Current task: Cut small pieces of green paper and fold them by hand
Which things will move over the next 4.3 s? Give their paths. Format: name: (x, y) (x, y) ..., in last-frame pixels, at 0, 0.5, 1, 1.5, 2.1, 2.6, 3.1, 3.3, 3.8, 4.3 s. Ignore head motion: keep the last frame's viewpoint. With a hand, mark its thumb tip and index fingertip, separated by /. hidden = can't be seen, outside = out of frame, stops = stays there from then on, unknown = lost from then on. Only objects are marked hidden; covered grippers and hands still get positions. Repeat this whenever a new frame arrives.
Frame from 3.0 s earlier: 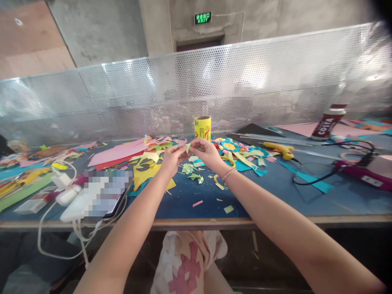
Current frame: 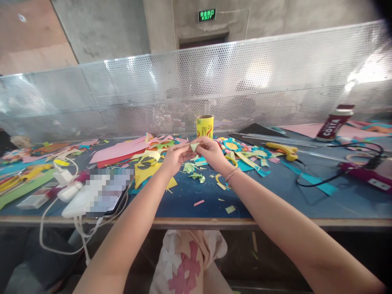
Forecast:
left hand: (192, 147)/(194, 146) (192, 147)/(192, 146) (194, 150)/(191, 151) (194, 148)/(193, 147) (193, 147)/(191, 148) (191, 146)/(189, 149) (191, 146)/(190, 150) (192, 147)/(190, 148) (189, 146)/(186, 144) (189, 148)/(188, 145)

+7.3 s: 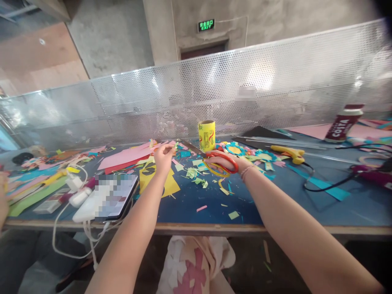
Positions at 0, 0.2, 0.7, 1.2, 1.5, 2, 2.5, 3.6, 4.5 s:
small light green paper piece: (175, 147) (175, 147) (175, 147) (175, 147) (174, 148) (175, 147) (176, 146) (170, 148) (164, 148)
scissors with red and yellow handles: (211, 159) (210, 160) (209, 161) (209, 162) (209, 162) (209, 162) (209, 161) (204, 163) (201, 163)
left hand: (175, 147)/(174, 147) (175, 147)/(174, 147) (175, 147)/(174, 148) (176, 147)/(174, 148) (175, 147)/(174, 148) (176, 147)/(174, 148) (174, 146)/(172, 146) (170, 142)/(170, 147) (169, 142)/(168, 149)
right hand: (205, 160)/(215, 167) (204, 159)/(215, 169) (202, 159)/(213, 169) (201, 161)/(211, 170) (201, 160)/(212, 169) (202, 159)/(212, 169) (203, 158)/(214, 170) (197, 170)/(202, 162) (195, 171)/(200, 162)

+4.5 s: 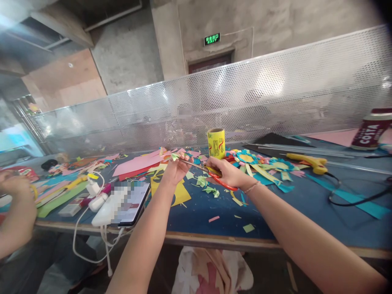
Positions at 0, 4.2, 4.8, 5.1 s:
small light green paper piece: (176, 157) (191, 155) (202, 162) (200, 162)
scissors with red and yellow handles: (211, 172) hidden (242, 174) (242, 174)
left hand: (180, 151)/(180, 158) (190, 156)/(189, 156) (202, 164)/(201, 165) (200, 163)/(201, 165)

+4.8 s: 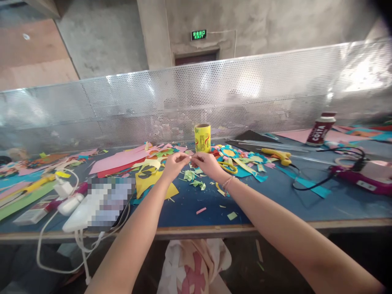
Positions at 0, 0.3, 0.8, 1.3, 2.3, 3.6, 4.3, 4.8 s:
right hand: (192, 159)/(192, 163) (189, 160)/(192, 163) (193, 158)/(192, 162) (193, 158)/(189, 161) (197, 155)/(192, 155) (201, 153)/(198, 155) (193, 157)/(191, 158) (194, 158)/(190, 158)

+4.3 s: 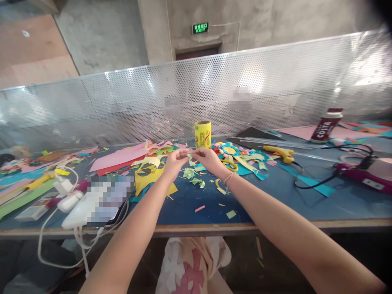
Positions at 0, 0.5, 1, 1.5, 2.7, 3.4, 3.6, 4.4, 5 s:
left hand: (190, 158)/(188, 151) (190, 155)/(187, 155) (187, 156)/(186, 155) (187, 155)/(186, 154) (189, 155)/(189, 153) (192, 163)/(191, 164) (193, 162)/(191, 164) (191, 159)/(189, 159) (192, 160)/(190, 160)

